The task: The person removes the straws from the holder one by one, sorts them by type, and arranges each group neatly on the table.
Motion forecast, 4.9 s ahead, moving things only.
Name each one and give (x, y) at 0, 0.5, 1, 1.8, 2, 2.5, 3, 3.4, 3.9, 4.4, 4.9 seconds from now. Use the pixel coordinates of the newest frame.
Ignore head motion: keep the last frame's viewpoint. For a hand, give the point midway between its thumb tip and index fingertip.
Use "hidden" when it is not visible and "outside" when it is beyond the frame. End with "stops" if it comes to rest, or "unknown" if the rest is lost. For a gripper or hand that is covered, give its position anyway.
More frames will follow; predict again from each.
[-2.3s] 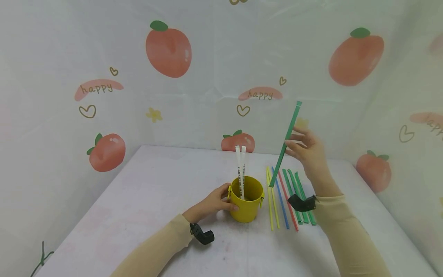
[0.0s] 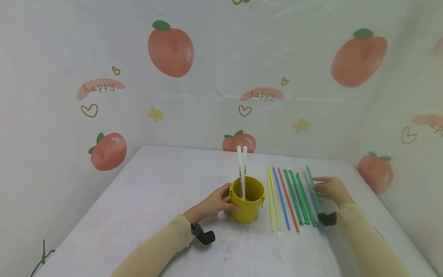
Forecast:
right hand: (314, 185) (311, 191) (310, 192) (311, 192) (311, 190) (303, 170) (289, 154) (271, 151) (250, 161) (244, 167) (242, 170)

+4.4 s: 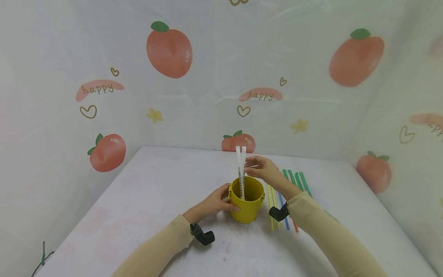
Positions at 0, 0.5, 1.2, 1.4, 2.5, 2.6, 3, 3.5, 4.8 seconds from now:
white paper-wrapped straw: (243, 178) (242, 178) (245, 177) (247, 176) (281, 146) (285, 146) (299, 151) (310, 160) (321, 189)
right hand: (243, 167) (241, 170) (245, 169) (247, 166) (288, 132) (294, 131) (307, 134) (315, 140) (320, 169)

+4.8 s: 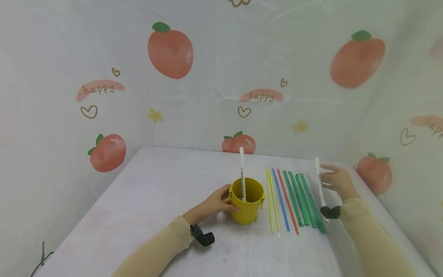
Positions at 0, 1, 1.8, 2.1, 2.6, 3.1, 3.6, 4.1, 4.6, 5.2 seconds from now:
white paper-wrapped straw: (321, 190) (319, 201) (319, 204) stops
right hand: (321, 171) (317, 186) (315, 189) (315, 190) (317, 192) (317, 191) (316, 190) (305, 166) (277, 151) (248, 159)

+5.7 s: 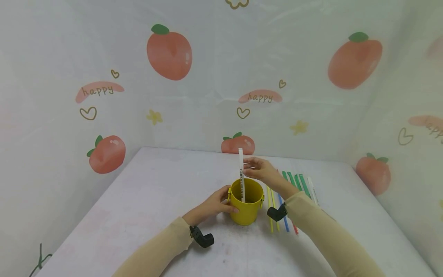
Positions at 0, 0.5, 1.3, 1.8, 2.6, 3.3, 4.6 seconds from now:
white paper-wrapped straw: (242, 180) (242, 180) (249, 167) (266, 152) (301, 156) (317, 169) (327, 201)
right hand: (241, 168) (238, 173) (249, 159) (268, 139) (302, 140) (318, 150) (325, 187)

